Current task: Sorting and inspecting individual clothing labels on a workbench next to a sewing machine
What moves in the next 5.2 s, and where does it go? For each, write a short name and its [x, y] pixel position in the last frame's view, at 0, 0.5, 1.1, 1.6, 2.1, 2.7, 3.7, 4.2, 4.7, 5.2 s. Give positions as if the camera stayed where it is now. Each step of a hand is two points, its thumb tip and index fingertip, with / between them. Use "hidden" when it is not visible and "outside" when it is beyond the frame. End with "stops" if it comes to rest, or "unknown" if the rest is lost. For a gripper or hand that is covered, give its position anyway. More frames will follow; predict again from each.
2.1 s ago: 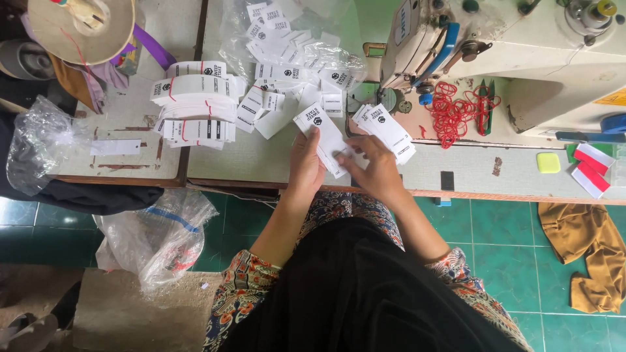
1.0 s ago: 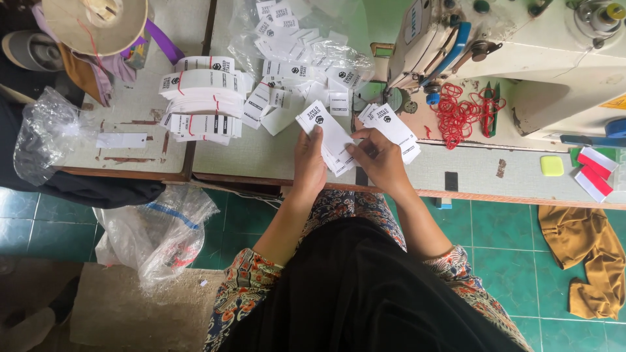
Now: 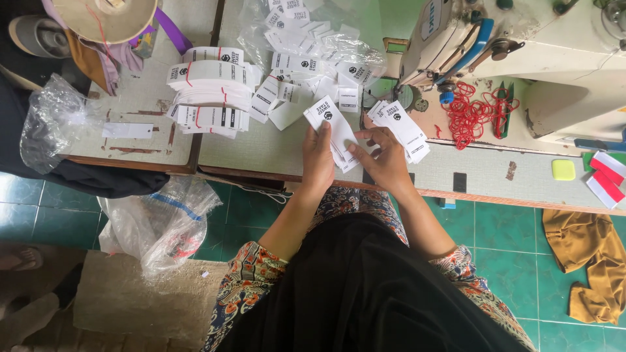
left hand: [329, 121]/[331, 117] [335, 125]/[338, 120] [340, 126]/[336, 119] [335, 135]/[328, 120] [343, 133]/[336, 131] [337, 128]/[334, 120] [334, 129]/[332, 117] [341, 126]/[336, 112] [339, 128]/[337, 117] [338, 129]/[332, 116]
right hand: [349, 145]/[356, 135] [347, 146]/[357, 142] [410, 132]/[421, 123] [386, 138]/[397, 104] [354, 135]/[356, 119] [393, 131]/[398, 116] [417, 137]/[422, 119] [353, 139]/[357, 126] stops

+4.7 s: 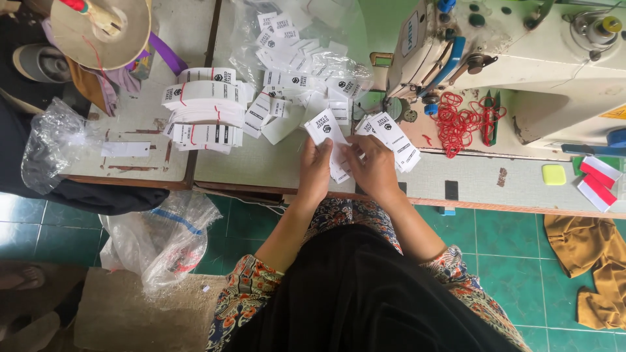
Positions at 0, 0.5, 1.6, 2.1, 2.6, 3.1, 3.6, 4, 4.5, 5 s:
right hand: [343, 146]/[349, 139] [346, 149]/[345, 137] [349, 162]/[350, 145] [348, 146]/[351, 129] [405, 142]/[408, 128] [346, 149]/[348, 137] [349, 145]/[347, 142] [408, 135]/[409, 124] [346, 152]/[347, 141] [343, 150]/[344, 141]

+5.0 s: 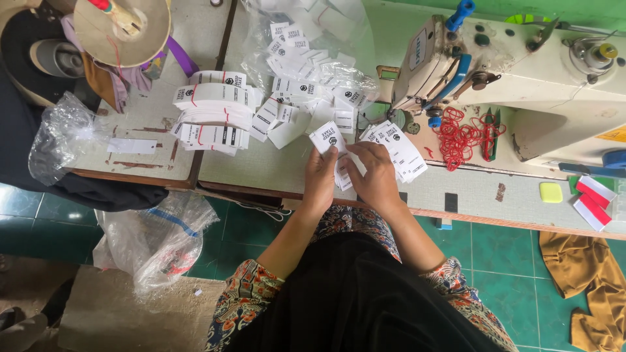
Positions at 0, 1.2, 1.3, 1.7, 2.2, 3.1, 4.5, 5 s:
handful of white printed labels: [333, 153] [342, 159] [342, 159] [340, 157] [336, 154] [346, 159] stops
single white printed label: [334, 151] [395, 144] [395, 147] [399, 148] hidden hidden hidden hidden
left hand: [335, 146]/[337, 141] [338, 149]/[338, 142] [339, 149]/[339, 143] [339, 150]/[341, 145] [335, 148]/[338, 144] [345, 149]/[343, 147] [348, 154]/[339, 148] [345, 150]/[336, 143]
right hand: [349, 157]/[350, 148] [405, 146]/[408, 149] [406, 147]/[411, 145] [356, 156]/[354, 146] [350, 159]/[352, 147] [362, 157]/[360, 150] [366, 155]/[362, 156] [416, 143]/[415, 139]

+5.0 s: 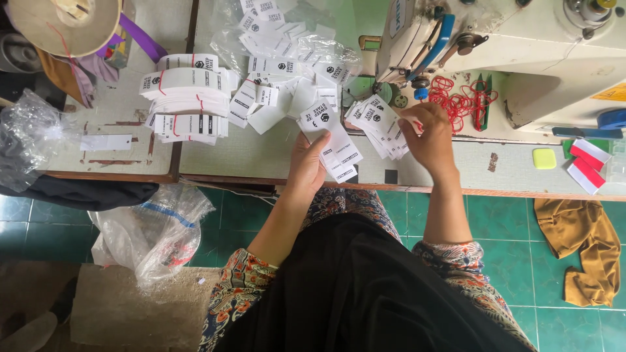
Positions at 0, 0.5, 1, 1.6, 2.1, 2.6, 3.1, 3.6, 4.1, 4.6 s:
single white printed label: hidden [330, 136] [346, 138] hidden hidden hidden hidden hidden hidden hidden
right hand: [405, 118]/[403, 113] [344, 140]/[339, 136] [350, 135]/[349, 131] [354, 132]/[351, 123] [336, 141]/[335, 128] [333, 136]/[333, 131] [398, 116]/[401, 106] [341, 156]/[337, 139] [343, 143]/[341, 149] [395, 128]/[396, 113]

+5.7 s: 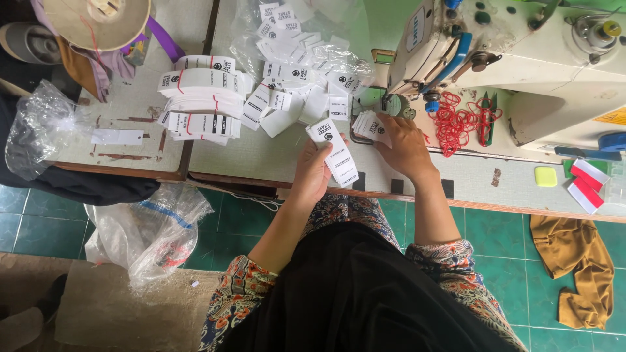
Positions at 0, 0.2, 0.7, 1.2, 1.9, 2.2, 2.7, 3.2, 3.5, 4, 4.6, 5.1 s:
fanned pile of white labels: [376, 130] [376, 129] [390, 136] stops
single white printed label: hidden hidden [330, 147] [331, 151] [338, 152] [386, 136] [390, 136] [390, 136] hidden hidden hidden hidden
single white printed label: hidden hidden hidden hidden hidden [338, 156] [338, 150] [341, 147] [376, 136] [391, 136] [391, 136] hidden
single white printed label: hidden hidden hidden hidden hidden hidden hidden hidden hidden hidden [336, 149] [358, 141]
right hand: [379, 144]/[379, 115] [379, 143]/[379, 112] [347, 167]/[345, 146] [348, 166]/[342, 151] [351, 153]/[346, 149] [393, 140]/[391, 123] [352, 149]/[353, 136] [348, 150]/[348, 142] [385, 137]/[383, 126] [353, 147]/[353, 135] [350, 152]/[351, 145] [366, 138]/[365, 137]

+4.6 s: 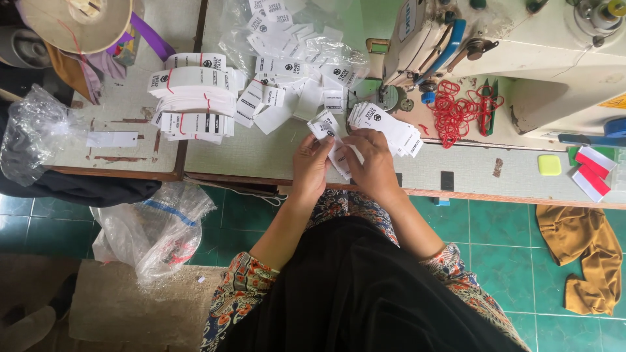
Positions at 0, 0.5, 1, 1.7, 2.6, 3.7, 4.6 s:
single white printed label: [333, 144] [354, 134] [343, 137] [337, 139] [385, 128] [392, 125] hidden
single white printed label: hidden hidden hidden hidden [337, 151] [332, 148] [392, 129]
right hand: [347, 146]/[347, 140] [363, 132]/[361, 131] [351, 132]/[351, 122] [344, 148]/[338, 142] [391, 130]/[385, 111] [340, 156]/[345, 132] [401, 126]/[399, 114]

